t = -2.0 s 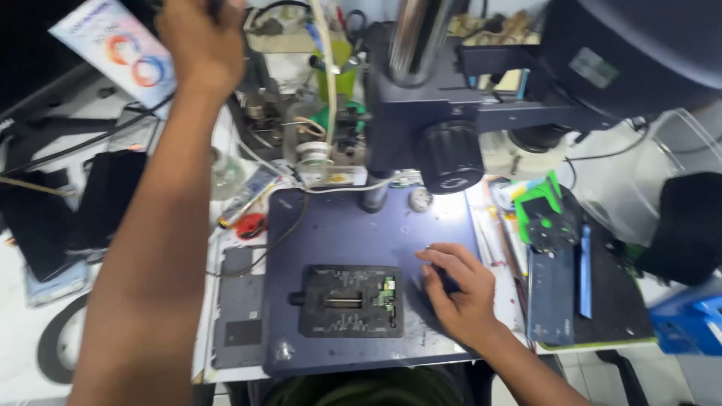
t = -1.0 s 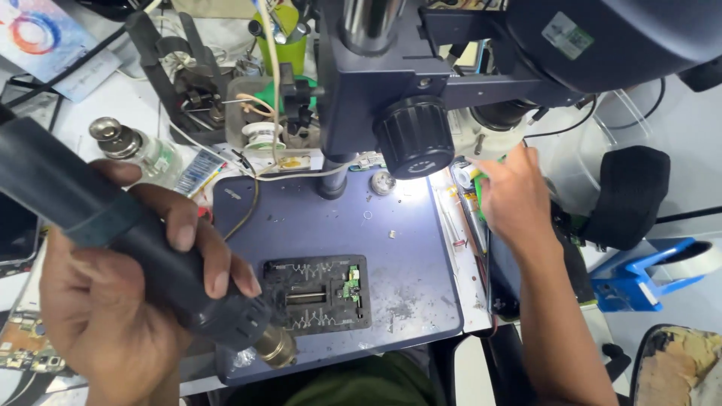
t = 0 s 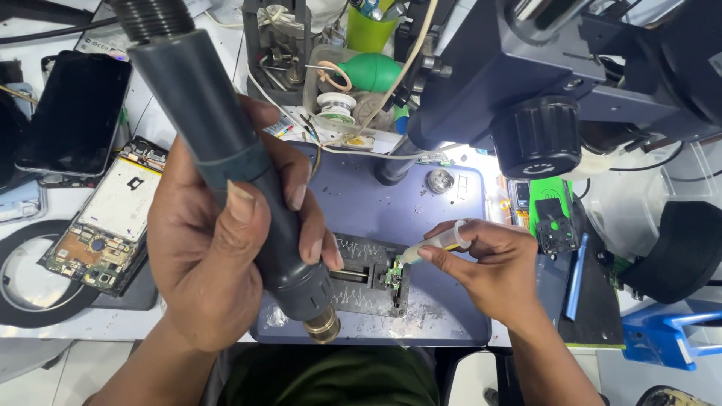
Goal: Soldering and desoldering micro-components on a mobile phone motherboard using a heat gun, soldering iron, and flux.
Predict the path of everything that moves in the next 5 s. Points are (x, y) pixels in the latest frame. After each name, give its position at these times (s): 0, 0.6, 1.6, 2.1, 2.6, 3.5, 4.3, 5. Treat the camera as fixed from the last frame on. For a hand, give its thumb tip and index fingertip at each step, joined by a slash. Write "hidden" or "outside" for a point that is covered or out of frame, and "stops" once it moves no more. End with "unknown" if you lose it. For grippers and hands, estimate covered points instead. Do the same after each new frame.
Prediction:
hot air gun handpiece: (243, 186) (241, 186) (258, 185) (365, 199) (392, 197) (385, 195) (380, 196) (359, 184)
flux syringe: (438, 242) (423, 245) (447, 255) (584, 191) (588, 192) (600, 194) stops
metal tweezers: hidden hidden hidden hidden hidden hidden (513, 225) (541, 235)
left hand: (252, 190)/(272, 125) (249, 184)/(273, 118) (265, 183)/(284, 120) (384, 230)/(354, 144) (415, 229)/(386, 152) (405, 224)/(374, 148) (402, 226)/(370, 146) (371, 212)/(349, 121)
right hand: (424, 248)/(438, 250) (420, 237)/(417, 245) (436, 251)/(433, 253) (560, 197)/(558, 217) (566, 196)/(581, 201) (499, 243)/(494, 247) (504, 264)/(515, 276) (546, 231)/(549, 245)

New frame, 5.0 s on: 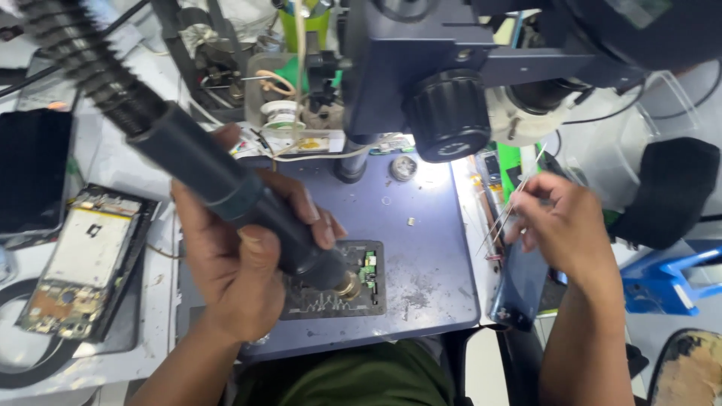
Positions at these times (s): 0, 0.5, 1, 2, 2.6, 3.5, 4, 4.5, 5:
hot air gun handpiece: (248, 203) (237, 200) (243, 202) (305, 208) (309, 211) (325, 229) (316, 223) (318, 218) (317, 217)
metal tweezers: (510, 205) (545, 242) (534, 262) (459, 240) (460, 251) (462, 256) (455, 259) (455, 259) (459, 254)
dark blue phone back cover: (519, 282) (519, 282) (535, 258) (540, 250) stops
left hand: (260, 231)/(230, 139) (255, 234)/(221, 138) (262, 235)/(231, 141) (321, 239)/(285, 147) (330, 244)/(289, 150) (347, 269)/(307, 176) (335, 259)/(289, 164) stops
right hand: (514, 201)/(519, 214) (548, 268)/(539, 259) (518, 304)/(528, 266) (431, 247)/(437, 242) (429, 255)/(436, 249) (427, 257)/(435, 253) (420, 262)/(427, 255) (419, 262)/(427, 255) (425, 253)/(431, 248)

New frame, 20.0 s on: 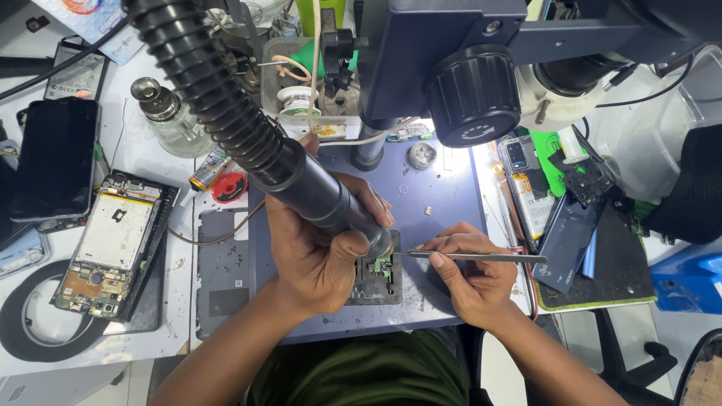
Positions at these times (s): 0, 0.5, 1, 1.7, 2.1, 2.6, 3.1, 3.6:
hot air gun handpiece: (334, 203) (329, 201) (258, 197) (199, 191) (167, 179) (163, 179) stops
left hand: (356, 244)/(303, 144) (351, 239)/(298, 142) (275, 241)/(224, 120) (203, 231)/(174, 102) (163, 218)/(145, 88) (154, 219)/(141, 84) (153, 219)/(142, 85) (149, 217)/(136, 86)

